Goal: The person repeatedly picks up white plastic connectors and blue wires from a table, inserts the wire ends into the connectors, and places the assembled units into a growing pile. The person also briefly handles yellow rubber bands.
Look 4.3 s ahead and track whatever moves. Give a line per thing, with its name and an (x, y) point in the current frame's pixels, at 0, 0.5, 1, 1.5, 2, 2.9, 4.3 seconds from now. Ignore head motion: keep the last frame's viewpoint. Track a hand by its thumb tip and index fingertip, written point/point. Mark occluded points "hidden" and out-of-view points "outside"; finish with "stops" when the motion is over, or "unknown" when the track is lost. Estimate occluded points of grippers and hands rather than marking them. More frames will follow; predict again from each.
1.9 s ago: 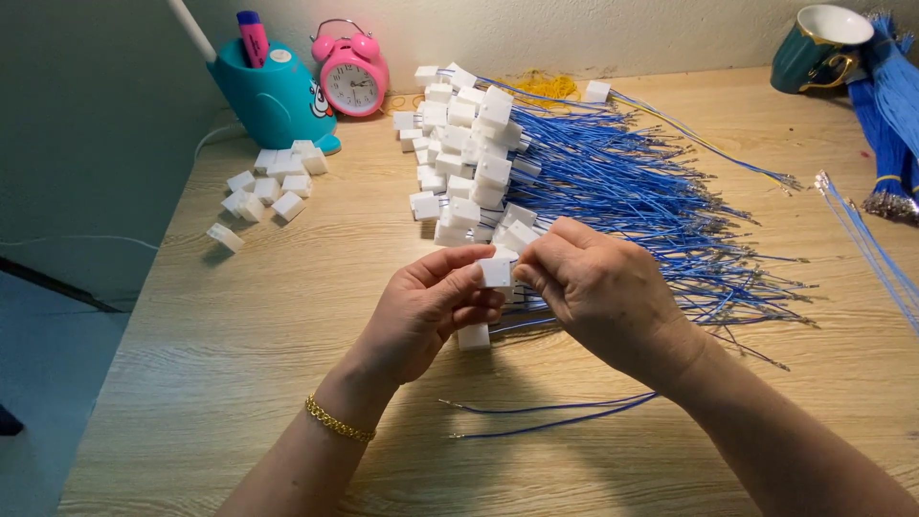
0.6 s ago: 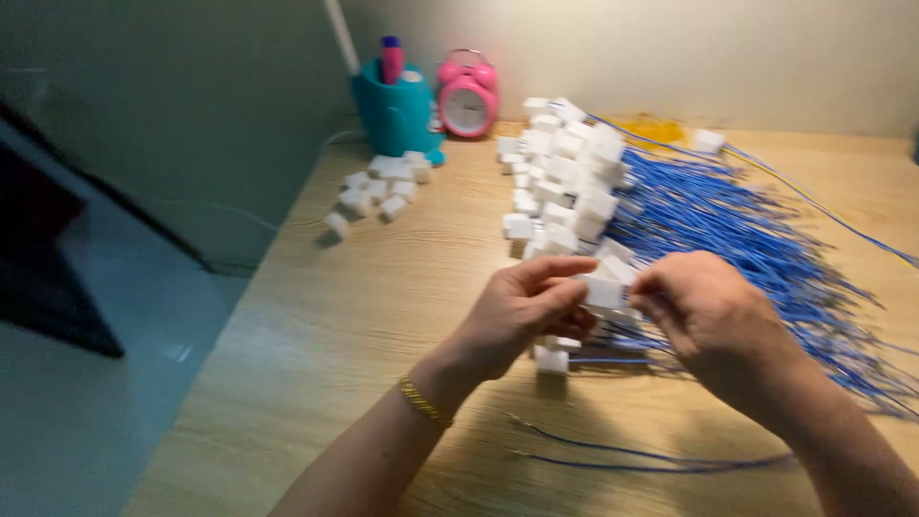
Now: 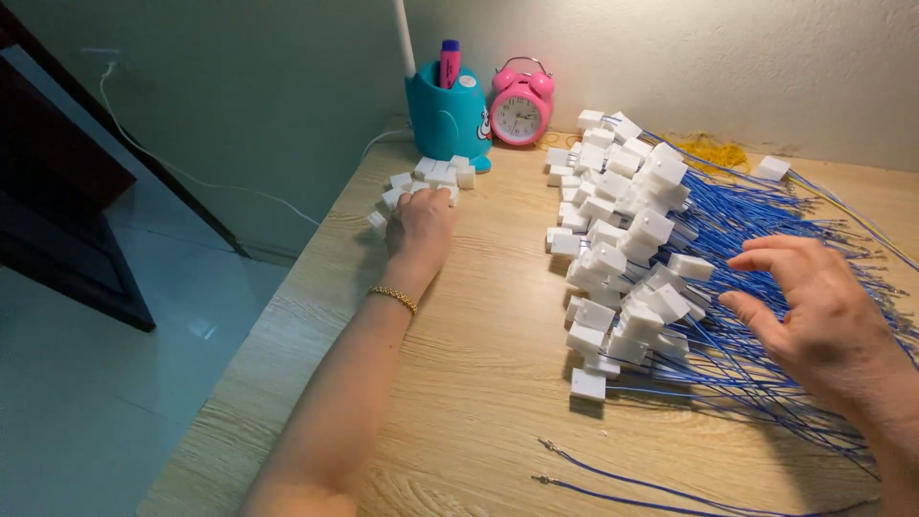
white plastic connector: (498, 241) (602, 288) (636, 339) (601, 310) (615, 335) (631, 352) (637, 357)
dark blue wire: (689, 497) (689, 497) (689, 497) (789, 507) outside outside outside
left hand: (449, 208)/(446, 214) (587, 296)/(602, 262) (626, 357)/(645, 319) (590, 322)/(598, 289) (600, 339)/(626, 310) (607, 348)/(630, 327) (611, 349)/(636, 336)
right hand: (731, 300)/(735, 265) (643, 353)/(649, 322) (645, 365)/(650, 354) (577, 460)/(594, 458) (695, 363)/(691, 364) (687, 348)/(691, 370) (686, 356)/(702, 374)

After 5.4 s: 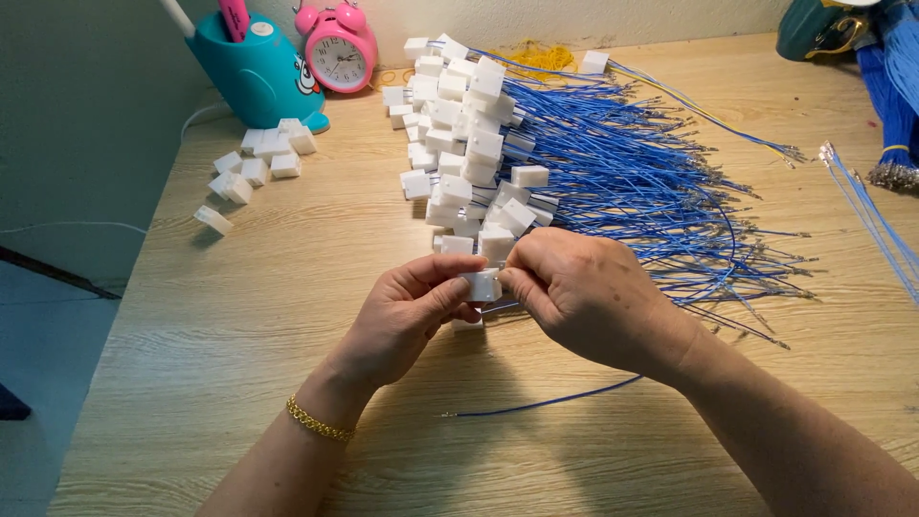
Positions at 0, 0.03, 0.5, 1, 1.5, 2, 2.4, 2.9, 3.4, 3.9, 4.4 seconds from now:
white plastic connector: (482, 286) (483, 286) (479, 277) (481, 276) (483, 277) (484, 280) (473, 290) (449, 286) (451, 286) (456, 286) (459, 280)
dark blue wire: (725, 280) (725, 280) (726, 271) (721, 274) (712, 284) (713, 291) (637, 285) (581, 282) (585, 276) (594, 276) (596, 282)
left hand: (463, 285)/(484, 266) (463, 285)/(485, 266) (459, 275)/(479, 257) (463, 277)/(479, 254) (462, 280)/(482, 257) (463, 278)/(479, 255) (453, 289)/(471, 271) (436, 289)/(448, 265) (437, 293)/(450, 265) (440, 293)/(457, 267) (441, 285)/(459, 258)
right hand: (507, 275)/(517, 282) (506, 276)/(517, 282) (506, 269)/(509, 276) (508, 262)/(517, 272) (504, 260)/(506, 271) (504, 255)/(501, 268) (501, 271)/(505, 269) (656, 154)/(650, 150) (839, 174)/(853, 184) (862, 173)/(862, 188) outside

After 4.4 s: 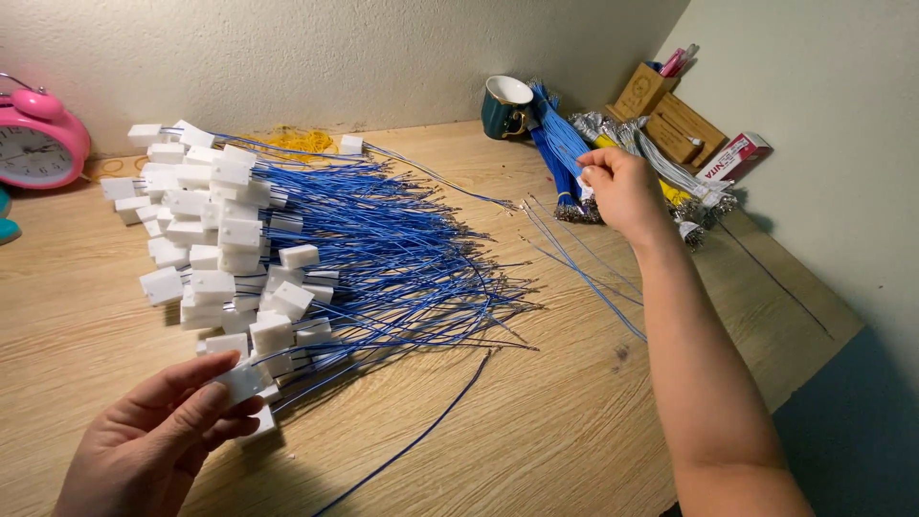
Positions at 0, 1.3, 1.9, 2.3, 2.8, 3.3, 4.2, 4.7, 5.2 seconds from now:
white plastic connector: (241, 382) (260, 378) (264, 386) (271, 384) (276, 386) (272, 384) (263, 382) (271, 385) (268, 389)
dark blue wire: (388, 342) (479, 326) stops
light blue wire: (632, 244) (288, 368) (280, 382) (288, 379) (278, 384) (280, 380) (284, 374) (286, 378) (295, 379)
left hand: (216, 395)/(237, 358) (234, 393)/(254, 357) (234, 395)/(264, 360) (245, 399)/(265, 364) (247, 400)/(268, 365) (245, 397)/(265, 365) (237, 396)/(254, 359) (245, 397)/(262, 365) (247, 402)/(262, 367)
right hand: (591, 171)/(579, 166) (301, 364)/(318, 377) (288, 367)/(301, 377) (297, 365)/(308, 372) (281, 373)/(294, 378) (278, 367)/(306, 374) (296, 366)/(303, 374) (290, 367)/(307, 380) (294, 382)/(294, 377)

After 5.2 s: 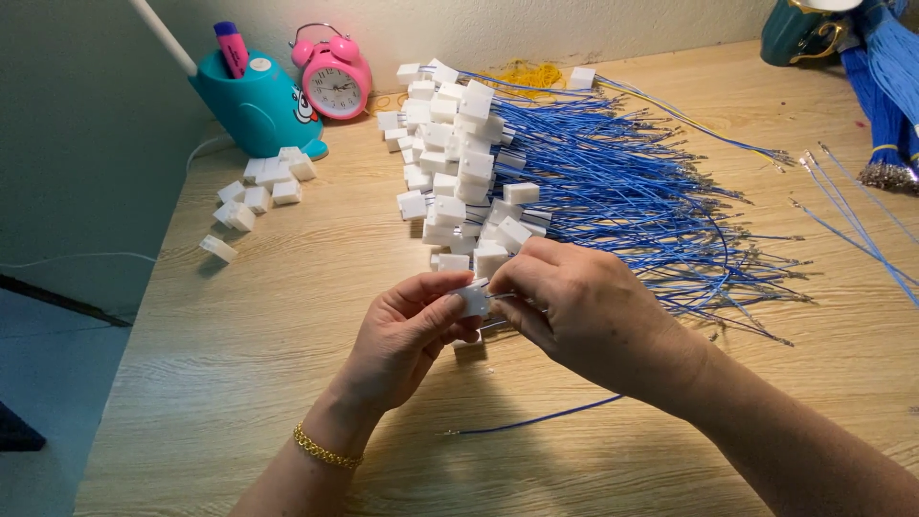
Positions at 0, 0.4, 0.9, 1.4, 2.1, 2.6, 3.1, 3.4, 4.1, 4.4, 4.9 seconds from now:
white plastic connector: (472, 300) (472, 292) (518, 201) (540, 219) stops
white plastic connector: (302, 167) (302, 167) (302, 167) (368, 199) (489, 258) (496, 271) (470, 262) (470, 247) (478, 258) stops
dark blue wire: (711, 294) (714, 290) (565, 193) hidden hidden hidden hidden hidden hidden hidden hidden
dark blue wire: (589, 405) (589, 405) (589, 405) (589, 405) (589, 405) (589, 405) (589, 405) (638, 405) (698, 241) (715, 255) (718, 261)
light blue wire: (500, 296) (497, 287) (547, 197) hidden hidden hidden hidden hidden hidden hidden hidden
left hand: (456, 305)/(470, 280) (452, 297)/(467, 271) (234, 186)/(254, 165) (299, 183)/(306, 177) (476, 297)/(459, 271) (462, 307)/(462, 256) (462, 281)/(463, 256) (444, 281)/(448, 250) (444, 276)/(459, 244) stops
right hand: (498, 299)/(499, 294) (499, 289)/(507, 287) (557, 197)/(561, 197) (627, 250)/(623, 206) (494, 282)/(485, 247) (502, 290)/(486, 256) (529, 304)/(534, 288) (494, 449)/(508, 424) (521, 257)/(519, 253) stops

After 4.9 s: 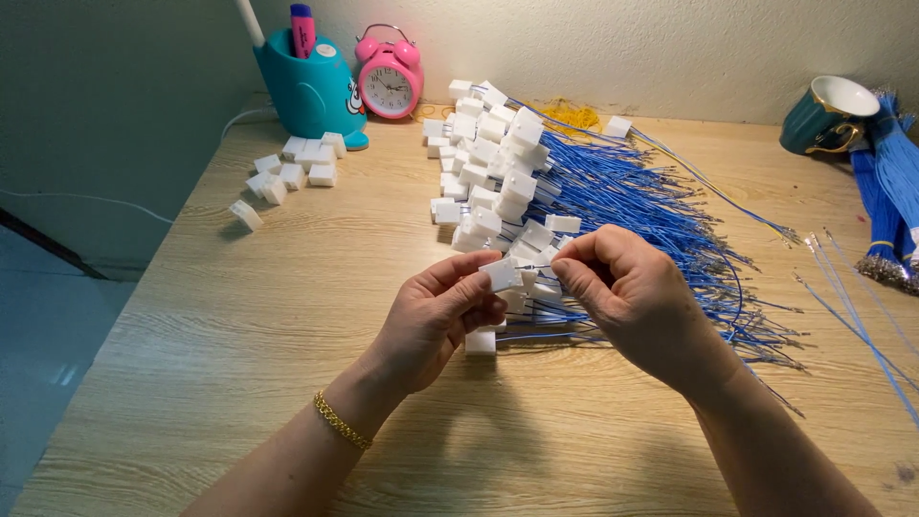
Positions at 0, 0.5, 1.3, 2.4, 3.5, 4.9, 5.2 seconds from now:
white plastic connector: (501, 274) (503, 282) (511, 293) (486, 296) (465, 289) (499, 284) (498, 286)
dark blue wire: (741, 309) (747, 310) (749, 316) (532, 284) (609, 318) (743, 324) (745, 322)
light blue wire: (862, 339) (862, 339) (862, 339) (862, 339) outside (547, 288) (546, 288)
left hand: (482, 279)/(499, 258) (485, 286)/(503, 263) (493, 295)/(510, 273) (481, 293)/(498, 277) (463, 286)/(478, 268) (483, 287)/(500, 267) (481, 290)/(496, 268)
right hand: (559, 268)/(558, 270) (560, 274)/(563, 273) (552, 283)/(556, 283) (530, 289)/(535, 287) (815, 290)/(854, 309) (563, 288)/(567, 303) (560, 289)/(568, 306)

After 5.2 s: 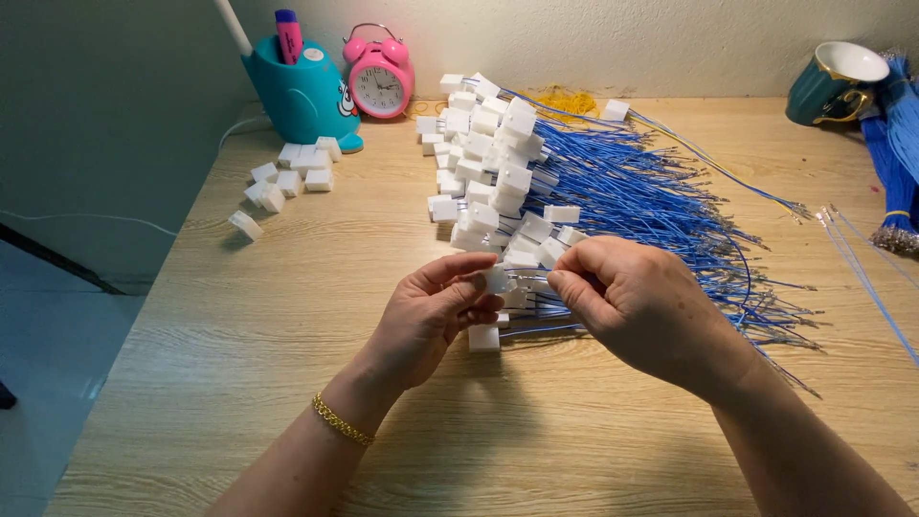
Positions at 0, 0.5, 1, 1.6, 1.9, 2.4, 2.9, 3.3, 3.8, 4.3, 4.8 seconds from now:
white plastic connector: (497, 279) (503, 291) (499, 277) (502, 281) (503, 282) (504, 280) (506, 280) (513, 266) (439, 343) stops
white plastic connector: (319, 180) (319, 180) (319, 180) (319, 180) (319, 180) (319, 180) (319, 180) (319, 180) (319, 180) (330, 188) (419, 186)
dark blue wire: (747, 302) (742, 293) (747, 297) (750, 302) (750, 305) (744, 300) (742, 297) (542, 270) (576, 322) stops
light blue wire: (540, 279) (515, 286) (537, 276) (536, 279) (532, 279) (528, 279) (530, 277) (541, 276) (581, 347) stops
left hand: (478, 284)/(493, 261) (493, 284)/(501, 280) (481, 280)/(490, 253) (486, 283)/(502, 260) (490, 289)/(503, 262) (487, 285)/(501, 260) (494, 283)/(502, 257) (498, 279)/(501, 246) (322, 181)/(323, 172) (325, 195)/(320, 183) (407, 199)/(396, 170)
right hand: (557, 279)/(565, 295) (525, 294)/(521, 289) (551, 272)/(561, 288) (548, 276)/(560, 292) (543, 276)/(556, 290) (535, 284)/(540, 290) (539, 278)/(539, 287) (559, 272)/(556, 271) (586, 276)/(586, 268) (549, 302)/(562, 285) (572, 273)/(576, 254)

